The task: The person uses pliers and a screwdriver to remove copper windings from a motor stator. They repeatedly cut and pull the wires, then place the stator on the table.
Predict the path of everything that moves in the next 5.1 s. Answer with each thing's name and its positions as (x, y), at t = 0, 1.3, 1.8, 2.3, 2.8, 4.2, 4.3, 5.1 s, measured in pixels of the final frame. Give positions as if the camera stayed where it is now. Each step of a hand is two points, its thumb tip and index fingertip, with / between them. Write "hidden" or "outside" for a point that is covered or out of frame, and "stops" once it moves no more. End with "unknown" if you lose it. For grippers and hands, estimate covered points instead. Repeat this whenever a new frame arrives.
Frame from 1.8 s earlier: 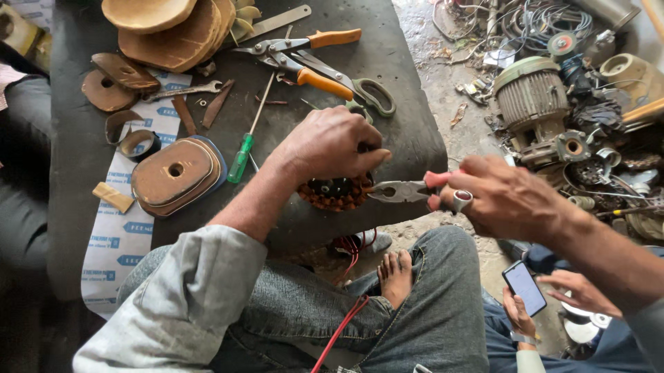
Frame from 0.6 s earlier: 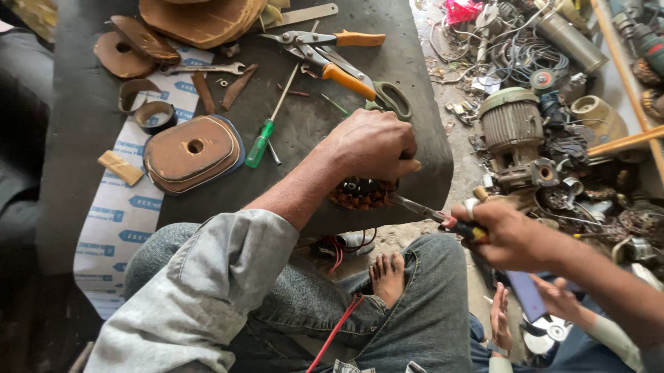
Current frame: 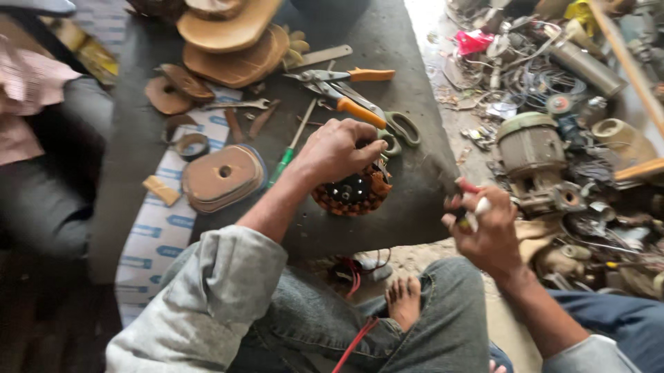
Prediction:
motor stator with copper windings: (351, 186) (362, 195) (380, 192) (381, 194) (379, 190) (384, 174) (385, 175) (374, 172)
red-handled pliers: (456, 192) (405, 130) (408, 124) stops
thick tuft of copper wire: (381, 186) (381, 186) (381, 186) (381, 186) (393, 189) (424, 186) (423, 186) (414, 182)
left hand: (387, 146)/(379, 143) (375, 140)/(360, 142) (390, 138)/(377, 142) (395, 141)/(380, 145) (391, 138)/(380, 142) (375, 191)/(393, 172) (374, 191)/(393, 174) (397, 188)/(394, 181)
right hand: (441, 217)/(448, 199) (392, 197)/(399, 175) (420, 197)/(408, 175) (408, 204)/(417, 182) (414, 182)/(412, 181) (392, 184)/(394, 181) (395, 189)/(397, 182) (414, 177)/(409, 170)

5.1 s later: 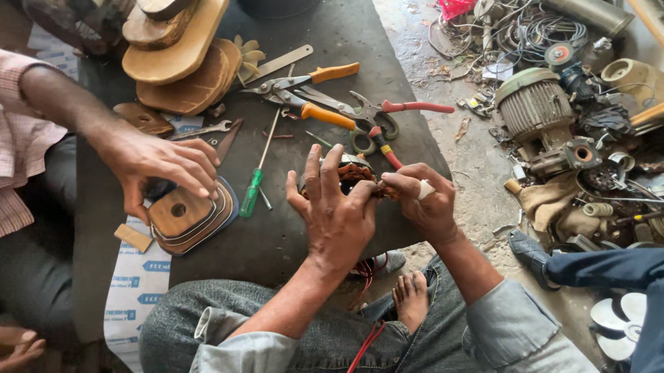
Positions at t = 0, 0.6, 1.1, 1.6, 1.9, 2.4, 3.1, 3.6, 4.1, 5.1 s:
motor stator with copper windings: (349, 182) (351, 177) (360, 190) (365, 185) (362, 187) (349, 188) (344, 194) (341, 190) (339, 186) (334, 182)
red-handled pliers: (380, 120) (380, 120) (380, 120) (389, 132) (420, 146) (434, 222) (410, 211) (406, 216) (417, 213) (401, 214)
thick tuft of copper wire: (386, 190) (390, 193) (393, 197) (393, 197) (393, 197) (393, 197) (378, 207) (375, 187) (375, 187) (367, 174)
left hand: (376, 196)/(371, 190) (365, 197)/(385, 174) (365, 208)/(370, 206) (356, 225)/(367, 213) (385, 212)/(360, 169) (371, 216)/(354, 160) (367, 230)/(354, 169) (336, 237)/(359, 159) (320, 232)/(359, 156) (316, 226)/(352, 150)
right hand: (394, 182)/(384, 175) (386, 207)/(388, 209) (414, 182)/(413, 173) (396, 168)/(390, 135) (427, 182)/(425, 170) (459, 253)/(451, 239) (443, 236)/(432, 224) (443, 241)/(428, 231) (471, 252)/(436, 231) (424, 257)/(415, 231)

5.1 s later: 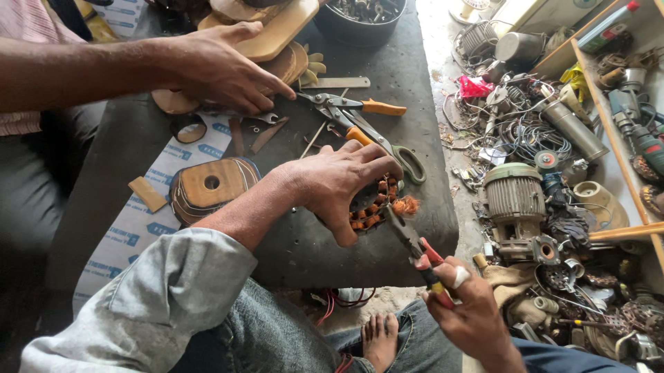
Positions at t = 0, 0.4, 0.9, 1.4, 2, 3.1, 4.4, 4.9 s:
motor stator with copper windings: (370, 202) (361, 199) (387, 203) (385, 224) (376, 229) (377, 225) stops
red-handled pliers: (418, 252) (431, 234) (417, 186) (411, 195) stops
thick tuft of copper wire: (406, 205) (415, 185) (396, 165) stops
left hand: (340, 240)/(396, 177) (337, 241)/(385, 173) (401, 238)/(380, 163) (409, 251)/(369, 193) (384, 241)/(376, 173) (389, 230)/(381, 209) (376, 213)/(379, 187) (373, 213)/(375, 190)
right hand: (425, 300)/(425, 272) (452, 290)/(443, 271) (425, 222)/(425, 201) (407, 258)/(418, 233) (400, 245)/(408, 228) (399, 224)/(404, 209) (405, 232)/(408, 233) (405, 182)/(407, 179)

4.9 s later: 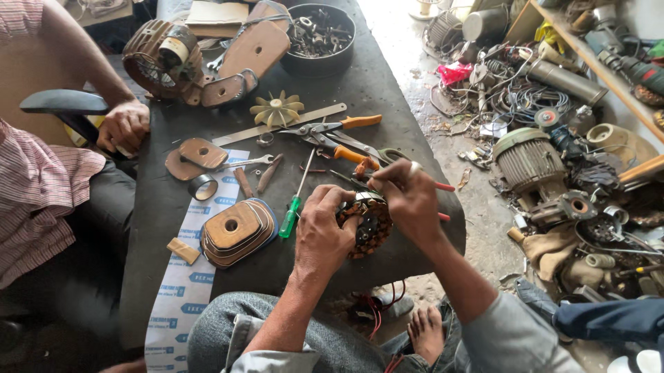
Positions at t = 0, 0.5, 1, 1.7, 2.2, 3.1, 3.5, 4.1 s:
motor stator with copper windings: (365, 223) (361, 222) (360, 241) (363, 242) (366, 241) (368, 214) (364, 217) (363, 212)
red-handled pliers: (382, 185) (382, 185) (382, 185) (382, 185) (382, 185) (403, 201) (428, 267) (399, 185)
small clump of copper wire: hidden hidden hidden hidden hidden hidden (403, 223) (368, 162)
left hand: (355, 216)/(350, 196) (354, 218)/(345, 198) (365, 224)/(359, 204) (364, 232)/(363, 210) (372, 235)/(359, 213) (384, 214)/(363, 199) (377, 221)/(359, 207) (377, 215)/(353, 202)
right hand: (377, 181)/(378, 179) (384, 202)/(382, 188) (373, 230)/(373, 221) (380, 252)/(379, 236) (612, 247)/(601, 196) (415, 223)/(416, 207) (431, 304)/(422, 280) (431, 210)/(416, 196)

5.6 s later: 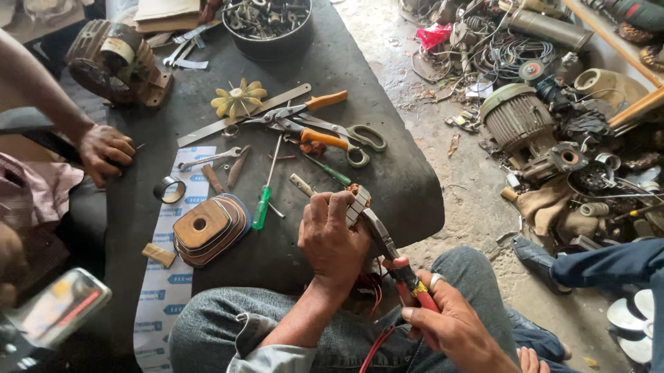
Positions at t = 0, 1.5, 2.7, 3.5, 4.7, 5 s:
motor stator with copper windings: (355, 206) (338, 211) (332, 212) (326, 204) (329, 212) (329, 212)
red-handled pliers: (394, 261) (387, 171) (372, 145) stops
left hand: (360, 209)/(351, 197) (349, 222)/(325, 197) (323, 230)/(322, 199) (313, 217)/(319, 184) (328, 220)/(323, 197) (329, 216)/(325, 197)
right hand: (409, 309)/(400, 280) (405, 192)/(394, 176) (340, 210)/(331, 209) (357, 225)/(344, 223) (356, 180)/(356, 178) (361, 180)/(359, 175)

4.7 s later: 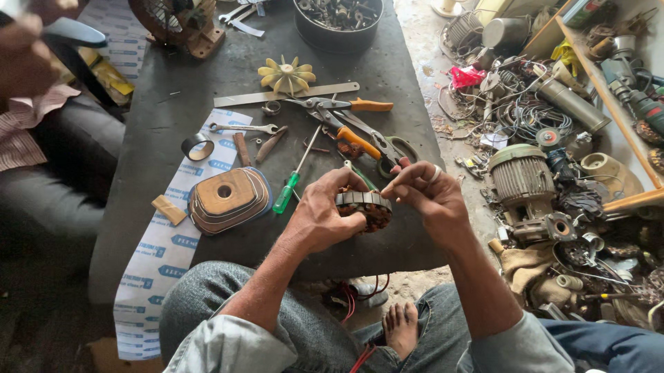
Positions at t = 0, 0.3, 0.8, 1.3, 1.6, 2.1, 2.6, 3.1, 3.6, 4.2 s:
motor stator with copper windings: (362, 208) (362, 208) (363, 208) (368, 217) (382, 239) (383, 241) (383, 246) (381, 237) (378, 229) (370, 209)
left hand: (360, 215)/(359, 191) (363, 212)/(360, 192) (364, 214)/(361, 194) (367, 230)/(365, 208) (369, 260)/(380, 245) (372, 271)/(386, 256) (373, 272)/(384, 253) (372, 257)/(384, 237) (378, 246)/(386, 221) (370, 224)/(370, 196)
right hand: (396, 185)/(397, 183) (398, 186)/(399, 181) (377, 174)/(376, 169) (387, 178)/(384, 176) (404, 207)/(404, 206) (406, 224)/(404, 220) (409, 225)/(409, 221) (414, 277)/(419, 272) (390, 276)/(386, 272) (404, 221)/(410, 220)

